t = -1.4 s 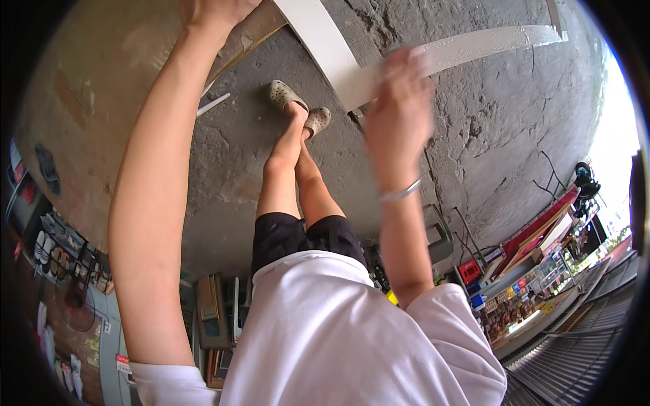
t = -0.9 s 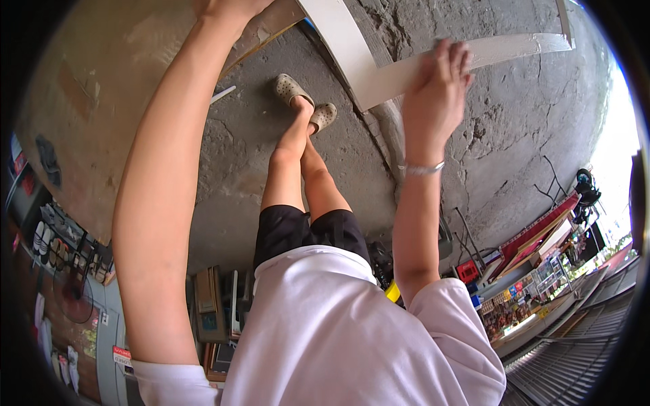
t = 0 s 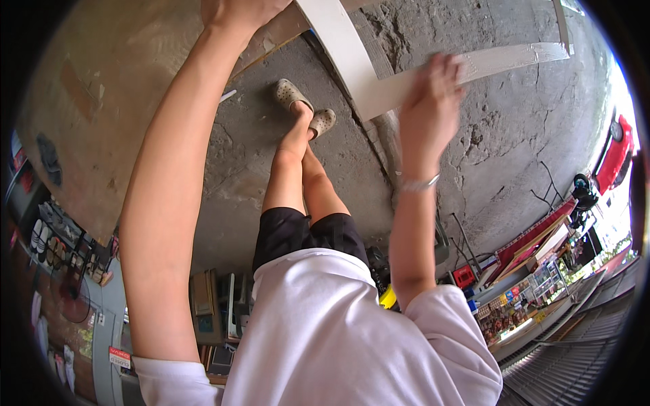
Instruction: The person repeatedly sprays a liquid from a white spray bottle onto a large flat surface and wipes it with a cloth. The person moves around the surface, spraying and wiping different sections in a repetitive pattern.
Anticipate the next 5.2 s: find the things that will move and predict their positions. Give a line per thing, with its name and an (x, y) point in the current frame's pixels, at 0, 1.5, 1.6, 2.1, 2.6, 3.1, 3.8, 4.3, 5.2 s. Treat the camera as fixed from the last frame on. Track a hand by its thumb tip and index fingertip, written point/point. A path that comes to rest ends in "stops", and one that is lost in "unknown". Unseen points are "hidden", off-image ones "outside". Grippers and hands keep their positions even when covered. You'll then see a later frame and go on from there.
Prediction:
gray folded sandpaper: (442, 69) (458, 69) (451, 70) (440, 67) (379, 96) (482, 64) (412, 78) (369, 116) (381, 103)
right hand: (414, 83)/(429, 60) (406, 93)/(420, 68) (400, 94)/(414, 70) (412, 85)/(424, 60) (407, 93)/(413, 63) (458, 71)/(468, 52) (411, 83)/(416, 57) (366, 144)/(367, 108) (403, 114)/(404, 76)

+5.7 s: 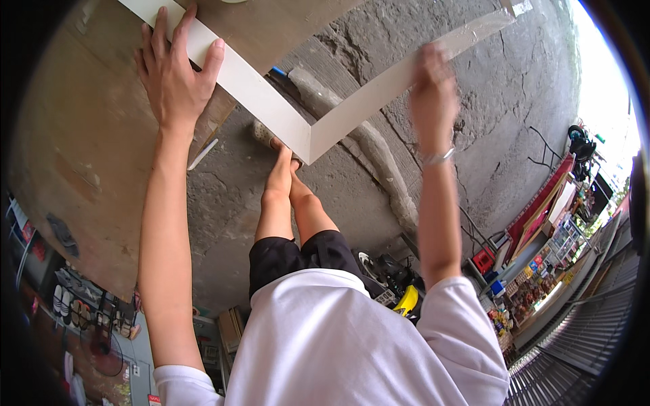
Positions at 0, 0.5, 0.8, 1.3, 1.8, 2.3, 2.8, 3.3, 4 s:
gray folded sandpaper: (429, 59) (467, 40) (409, 75) (484, 37) (492, 26) (481, 35) (474, 37) (503, 20) (498, 21)
left hand: (222, 41)/(197, 5) (216, 49)/(192, 12) (204, 61)/(176, 31) (175, 85)/(148, 64) (162, 98)/(133, 77) (160, 103)/(132, 82) (159, 104)/(130, 84) (162, 100)/(134, 79) (164, 97)/(136, 76)
right hand: (414, 73)/(415, 50) (456, 51)/(453, 31) (438, 77)/(427, 48) (481, 49)/(478, 27) (482, 49)/(480, 25) (488, 47)/(478, 27) (485, 49)/(475, 30) (490, 47)/(483, 26) (481, 42)/(477, 20)

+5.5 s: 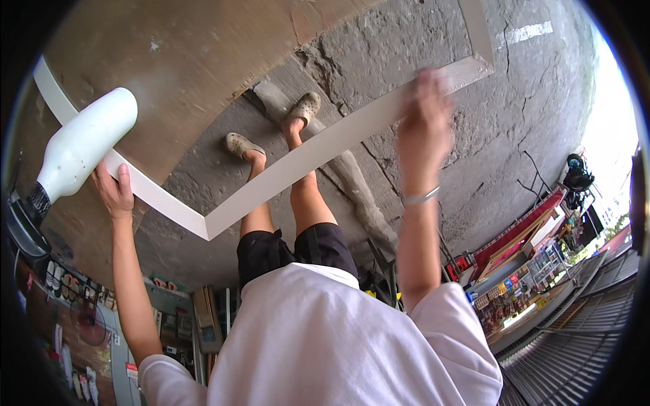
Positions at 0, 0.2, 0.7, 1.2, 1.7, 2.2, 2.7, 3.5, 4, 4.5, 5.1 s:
gray folded sandpaper: (427, 85) (377, 114) (425, 97) (494, 81) (457, 134) (463, 128) (466, 125) (405, 107) (250, 203) (364, 140) (364, 147)
white spray bottle with black trigger: (73, 157) (73, 157) (73, 157) (73, 147) (349, 221) (382, 206) (298, 238) (206, 287) (117, 295) (71, 129) (69, 134)
right hand: (404, 107)/(401, 78) (370, 137)/(361, 105) (391, 126)/(390, 91) (485, 95)/(480, 81) (472, 149)/(461, 134) (477, 141)/(467, 126) (481, 140)/(468, 123) (395, 121)/(401, 99) (262, 212)/(238, 195) (348, 152)/(355, 126) (341, 165)/(353, 127)

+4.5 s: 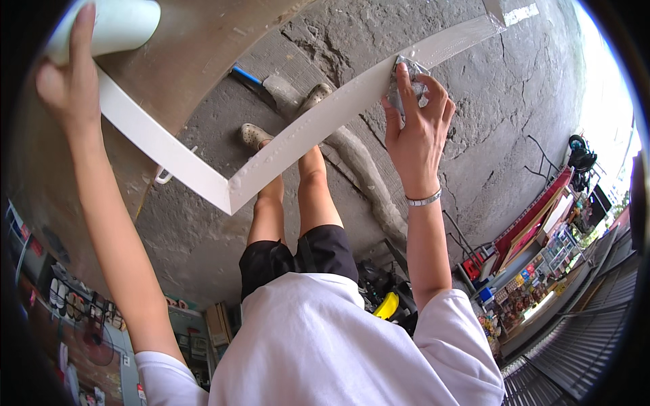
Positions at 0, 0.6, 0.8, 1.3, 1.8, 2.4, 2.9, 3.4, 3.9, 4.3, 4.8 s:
white rectangular frame: (357, 94) (357, 94) (357, 94) (357, 94) (357, 94) (357, 94) (374, 108) (341, 82) (333, 78) (346, 96) (305, 89)
gray folded sandpaper: (408, 83) (409, 90) (398, 100) (392, 104) (424, 75) (450, 50) (475, 95) (410, 65) (369, 42) (368, 51) (336, 50)
right hand: (391, 101)/(400, 67) (385, 114)/(399, 67) (381, 125)/(388, 79) (376, 131)/(386, 89) (418, 86)/(414, 59) (423, 72)/(427, 45) (490, 104)/(480, 93) (445, 78)/(421, 62) (370, 66)/(367, 21) (339, 74)/(354, 28) (324, 57)/(331, 25)

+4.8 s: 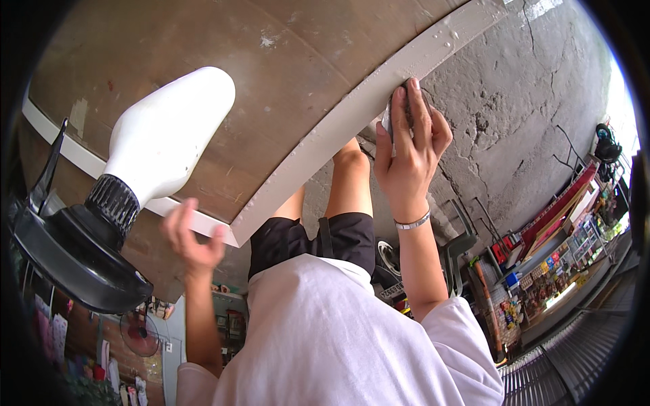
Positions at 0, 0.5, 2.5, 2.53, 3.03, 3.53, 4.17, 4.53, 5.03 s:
gray folded sandpaper: (401, 114) (402, 82) (443, 50) (454, 42) (389, 87) (471, 28) (450, 50) (363, 115) (346, 119)
left hand: (224, 223)/(190, 197) (197, 217)/(178, 198) (196, 216)/(176, 199) (196, 217)/(177, 199) (194, 215)/(177, 198) (186, 220)/(172, 201) (191, 214)/(179, 196) (187, 205)/(181, 190) (187, 200)/(180, 188)
right hand: (389, 117)/(397, 87) (389, 99)/(392, 68) (399, 85)/(404, 54) (421, 65)/(428, 36) (374, 93)/(386, 61) (455, 43)/(458, 14) (424, 65)/(430, 38) (346, 123)/(350, 98) (332, 131)/(341, 107)

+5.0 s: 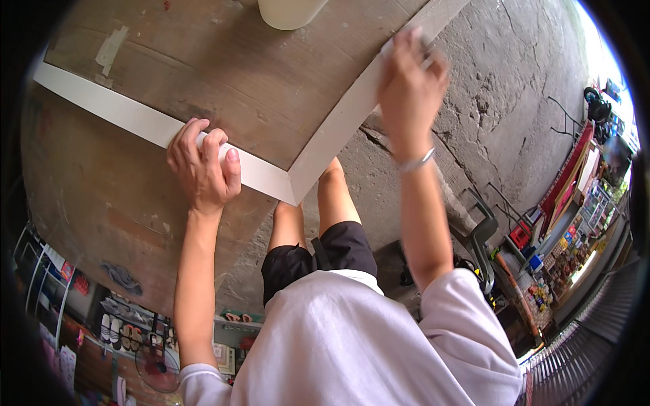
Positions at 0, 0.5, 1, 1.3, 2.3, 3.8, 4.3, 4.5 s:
gray folded sandpaper: (404, 49) (375, 80) (393, 56) (398, 56) (363, 95) (308, 192) (363, 104) (308, 195)
right hand: (393, 61)/(398, 39) (366, 89)/(372, 65) (378, 69)/(387, 45) (363, 93)/(371, 62) (349, 117)/(351, 84) (307, 206)/(295, 179) (349, 132)/(350, 101) (319, 182)/(309, 156)

